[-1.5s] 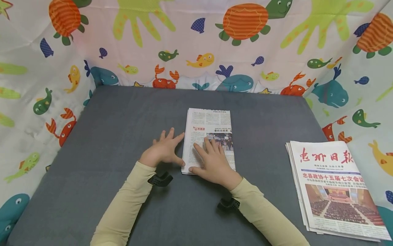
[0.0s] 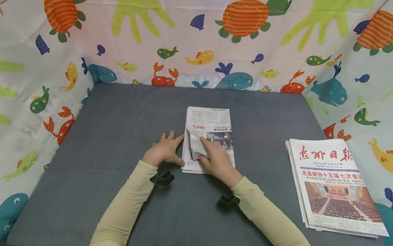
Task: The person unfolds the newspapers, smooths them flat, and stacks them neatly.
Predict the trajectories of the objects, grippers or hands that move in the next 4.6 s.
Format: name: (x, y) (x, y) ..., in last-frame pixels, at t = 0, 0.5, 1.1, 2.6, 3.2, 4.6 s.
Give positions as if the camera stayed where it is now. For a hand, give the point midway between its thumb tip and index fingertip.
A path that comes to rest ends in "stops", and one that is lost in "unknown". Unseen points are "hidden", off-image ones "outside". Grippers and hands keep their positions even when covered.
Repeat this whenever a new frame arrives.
newspaper with colorful flower photo pages: (209, 139) (210, 138) (217, 136) (235, 142) (227, 140) (209, 139)
left hand: (186, 148) (188, 146) (187, 150) (202, 151) (200, 154) (215, 175)
right hand: (201, 146) (223, 135) (247, 133) (298, 147) (253, 149) (242, 114)

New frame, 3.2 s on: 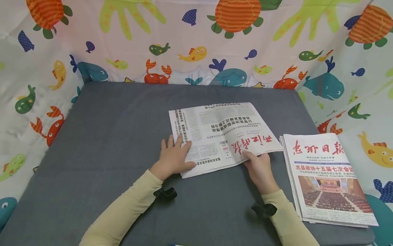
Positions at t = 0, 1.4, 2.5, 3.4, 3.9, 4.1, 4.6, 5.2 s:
newspaper with colorful flower photo pages: (221, 137) (204, 137) stops
left hand: (195, 152) (210, 172) (210, 171) (213, 170) stops
right hand: (248, 145) (236, 110) (239, 139) stops

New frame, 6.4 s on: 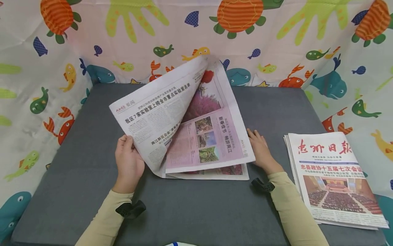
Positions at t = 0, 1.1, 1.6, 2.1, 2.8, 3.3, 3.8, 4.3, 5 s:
newspaper with colorful flower photo pages: (190, 124) hidden hidden (167, 134) (165, 135) (165, 135) (174, 140) (178, 150) (174, 141)
right hand: (244, 139) (241, 140) (241, 140) (236, 128) (200, 118) (200, 119) (211, 133) (211, 163) (194, 174)

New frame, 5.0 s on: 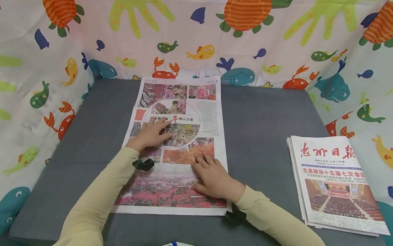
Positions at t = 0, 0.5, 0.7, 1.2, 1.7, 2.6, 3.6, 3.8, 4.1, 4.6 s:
newspaper with colorful flower photo pages: (175, 140) (176, 139) (174, 139) (174, 139) (174, 139) (174, 139) (175, 141) (176, 141) (180, 142) (194, 141)
left hand: (174, 127) (172, 128) (162, 128) (121, 152) (118, 168) (117, 168) (133, 119) (144, 119) (161, 124) (171, 127)
right hand: (193, 174) (193, 174) (187, 168) (144, 155) (124, 160) (124, 160) (150, 123) (157, 116) (177, 104) (241, 96)

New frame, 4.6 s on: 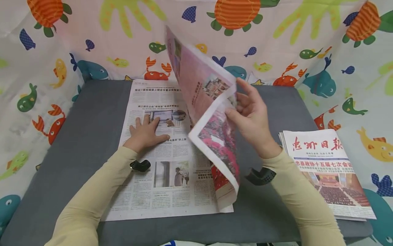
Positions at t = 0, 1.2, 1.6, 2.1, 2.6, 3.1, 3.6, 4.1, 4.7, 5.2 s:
newspaper with colorful flower photo pages: (187, 140) (182, 142) (179, 142) stops
left hand: (165, 126) (127, 125) (123, 125) (123, 124) (122, 123) (174, 128) unknown
right hand: (232, 95) (270, 140) (274, 145) (277, 148) (277, 142) (236, 129) (232, 131) (237, 130) (327, 139) (346, 161)

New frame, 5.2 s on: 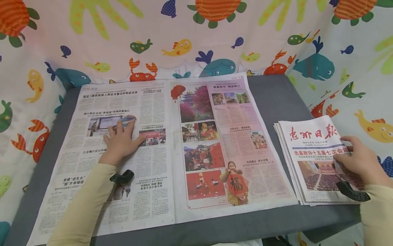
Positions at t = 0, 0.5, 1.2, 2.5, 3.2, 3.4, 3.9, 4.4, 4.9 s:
folded newspaper with red masthead and assembly hall photo: (319, 157) (322, 158) (305, 120) (181, 132) stops
right hand: (340, 146) (343, 145) (325, 106) (200, 121) (185, 128) (173, 140) (164, 152) (163, 158) (162, 154)

